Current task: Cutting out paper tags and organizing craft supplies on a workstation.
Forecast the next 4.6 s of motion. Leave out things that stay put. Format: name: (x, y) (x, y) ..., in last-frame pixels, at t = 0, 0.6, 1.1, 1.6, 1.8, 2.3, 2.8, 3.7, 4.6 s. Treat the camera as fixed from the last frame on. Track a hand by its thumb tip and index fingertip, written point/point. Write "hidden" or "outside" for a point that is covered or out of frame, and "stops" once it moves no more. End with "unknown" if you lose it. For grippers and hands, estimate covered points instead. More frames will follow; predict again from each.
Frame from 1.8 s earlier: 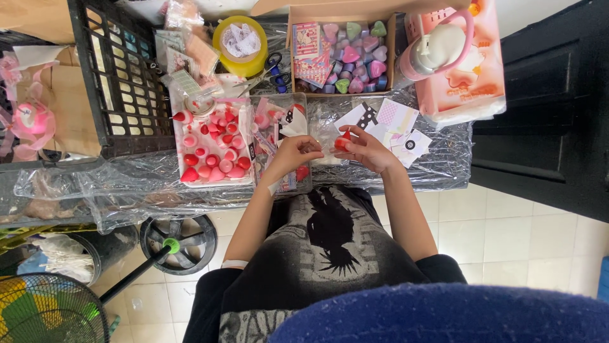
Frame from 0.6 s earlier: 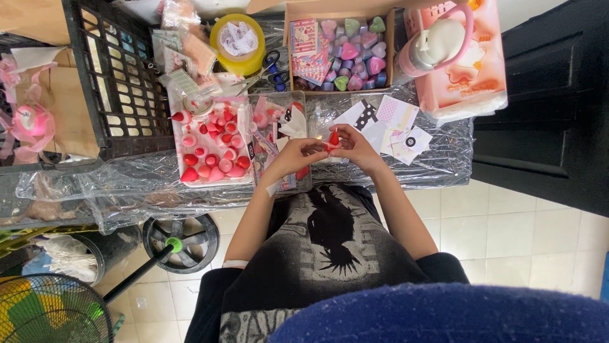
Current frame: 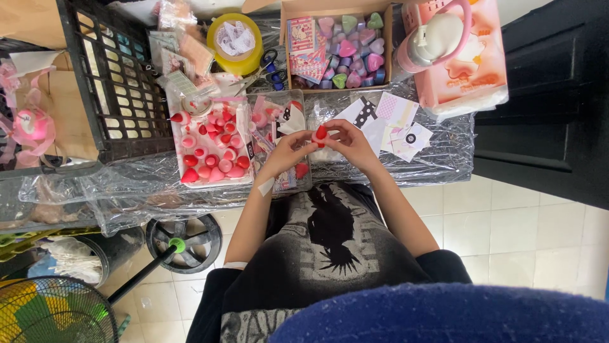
small red cone-shaped item: (321, 135) (319, 134) (319, 137) (315, 145) (313, 144) (309, 148) (304, 142) (317, 135) (316, 136)
small clear plastic bag: (318, 141) (315, 140) (315, 140) (314, 146) (312, 145) (311, 146) (308, 137) (316, 129) (318, 125)
left hand: (316, 147)/(319, 136) (313, 143)/(315, 132) (315, 145)/(318, 134) (324, 154)/(324, 139) (326, 151)/(322, 135) (326, 153)/(323, 134) (301, 128)/(312, 124) (320, 144)/(311, 122) (306, 131)/(306, 128)
right hand: (326, 140)/(325, 126) (326, 138)/(324, 130) (325, 137)/(324, 130) (323, 149)/(319, 142) (325, 144)/(327, 138) (321, 145)/(321, 143) (320, 141)/(315, 127) (327, 134)/(329, 132) (324, 138)/(324, 130)

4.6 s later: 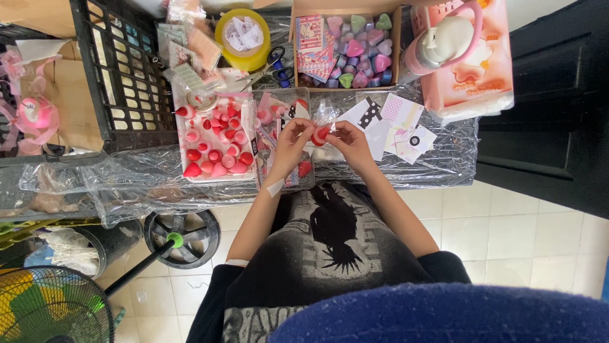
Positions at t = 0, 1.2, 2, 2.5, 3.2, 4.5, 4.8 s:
small red cone-shaped item: (321, 135) (323, 133) (325, 143) (329, 139) (340, 123) (326, 129) (329, 126)
small clear plastic bag: (323, 124) (324, 121) (328, 129) (327, 131) (341, 111) (333, 125) (335, 122)
left hand: (311, 130)/(311, 127) (311, 126)/(310, 125) (322, 147)/(317, 124) (318, 141)/(315, 129) (327, 116)/(329, 109) (320, 121)/(326, 120) (324, 122)/(328, 117)
right hand: (328, 137)/(328, 129) (332, 136)/(332, 126) (328, 153)/(327, 140) (339, 137)/(334, 131) (347, 128)/(348, 114) (343, 138)/(338, 126) (346, 121)/(340, 117)

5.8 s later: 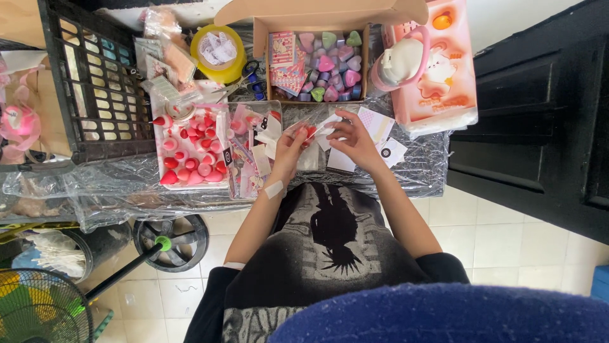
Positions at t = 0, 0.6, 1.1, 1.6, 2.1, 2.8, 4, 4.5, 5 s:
small red cone-shaped item: (308, 133) (319, 141) (322, 145) (312, 145) (297, 141) (305, 149) (307, 159) stops
small clear plastic bag: (310, 131) (320, 132) (321, 138) (310, 141) (296, 135) (304, 143) (329, 146) hidden hidden
white card with dark edge stripe: (329, 126) (329, 126) (329, 126) (329, 126) (329, 126) (330, 137) (320, 118) (175, 123) (50, 96)
black polka-dot paper tag: (343, 122) (343, 122) (343, 122) (344, 122) (354, 142) hidden (349, 143) stops
left hand: (304, 131)/(308, 125) (312, 137)/(311, 125) (308, 135)/(308, 133) (306, 144)/(306, 141) (284, 133)/(287, 132) (293, 135)/(295, 133) (307, 122)/(320, 119) (222, 132)/(222, 129) (199, 121)/(196, 113)
right hand: (332, 141)/(333, 116) (332, 131)/(331, 128) (336, 130)/(333, 132) (339, 131)/(347, 113) (354, 135)/(358, 125) (340, 132)/(343, 122) (348, 124)/(354, 111) (265, 110)/(261, 102) (248, 83)/(237, 73)

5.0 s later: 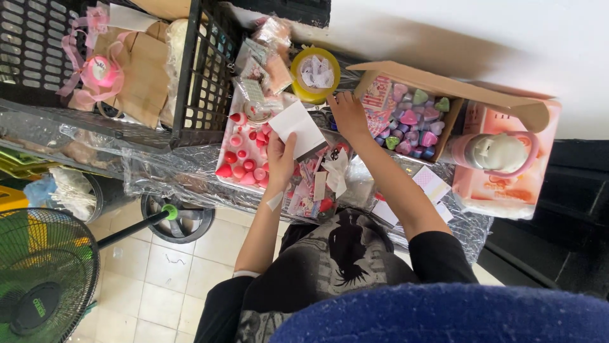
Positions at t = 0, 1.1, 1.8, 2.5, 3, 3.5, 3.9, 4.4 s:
white card with dark edge stripe: (297, 131) (394, 170) (399, 177) stops
left hand: (292, 134)/(290, 125) (381, 169)/(365, 149) (383, 175)/(369, 151) stops
right hand: (337, 108)/(331, 96) (398, 223)/(381, 203) (396, 223)/(382, 206) (394, 223)/(382, 205) (394, 223)/(382, 205) (392, 223)/(381, 205) (389, 221)/(380, 204) (388, 219)/(380, 204)

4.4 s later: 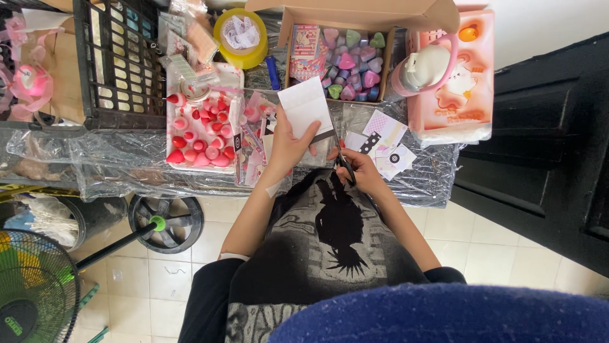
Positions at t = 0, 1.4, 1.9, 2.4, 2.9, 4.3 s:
white card with dark edge stripe: (306, 111) (316, 120) (319, 122) (320, 125) (320, 126) (307, 113)
black-handled scissors: (343, 158) (345, 153) (348, 154) (350, 154) (350, 154) (391, 142)
left hand: (318, 123)/(299, 101) (328, 135)/(308, 109) (331, 138)/(311, 110) (332, 141)/(311, 110) (333, 142)/(313, 112) (299, 123)/(306, 118)
right hand: (336, 170)/(330, 159) (334, 164)/(332, 155) (335, 162)/(334, 151) (336, 161)/(335, 150) (335, 160)/(334, 148) (390, 159)/(399, 142)

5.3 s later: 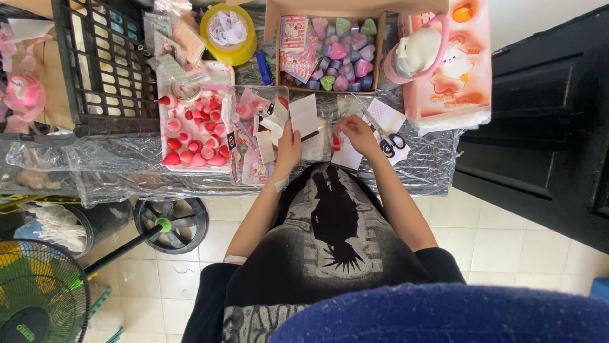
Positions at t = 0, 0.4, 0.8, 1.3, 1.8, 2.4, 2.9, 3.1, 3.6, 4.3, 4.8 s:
small red cone-shaped item: (336, 142) (330, 147) (339, 137) (335, 137) (331, 138) (325, 141) (320, 142) (319, 141) (318, 142) (320, 143) (326, 143)
small clear plastic bag: (338, 131) (332, 137) (340, 127) (334, 126) (332, 126) (327, 131) (324, 131) (322, 131) (321, 131) (323, 134) (327, 133)
white card with dark edge stripe: (304, 118) (323, 116) (333, 123) (330, 122) (331, 125) (327, 129) (325, 130) (323, 130) (321, 130) (323, 131) (327, 132)
black polka-dot paper tag: (371, 129) hidden hidden hidden hidden hidden (364, 131) (363, 134) (365, 137) (333, 115) (329, 114)
left hand: (297, 130)/(294, 122) (309, 125)/(315, 117) (318, 128)/(326, 122) (327, 128)/(327, 117) (320, 124)/(325, 120) (316, 122)/(322, 122) (313, 121)/(317, 120) (312, 121)/(315, 120) (309, 121)/(313, 122) (313, 123)/(317, 123) (316, 123)/(320, 124)
right hand: (341, 126)/(342, 124) (337, 127)/(339, 123) (346, 114)/(349, 111) (343, 113)/(346, 111) (340, 114)/(343, 112) (341, 117)/(345, 113) (355, 139)/(366, 120) (357, 143)/(368, 123) (370, 140)/(363, 125) (343, 116)/(339, 111) (337, 113)/(343, 108)

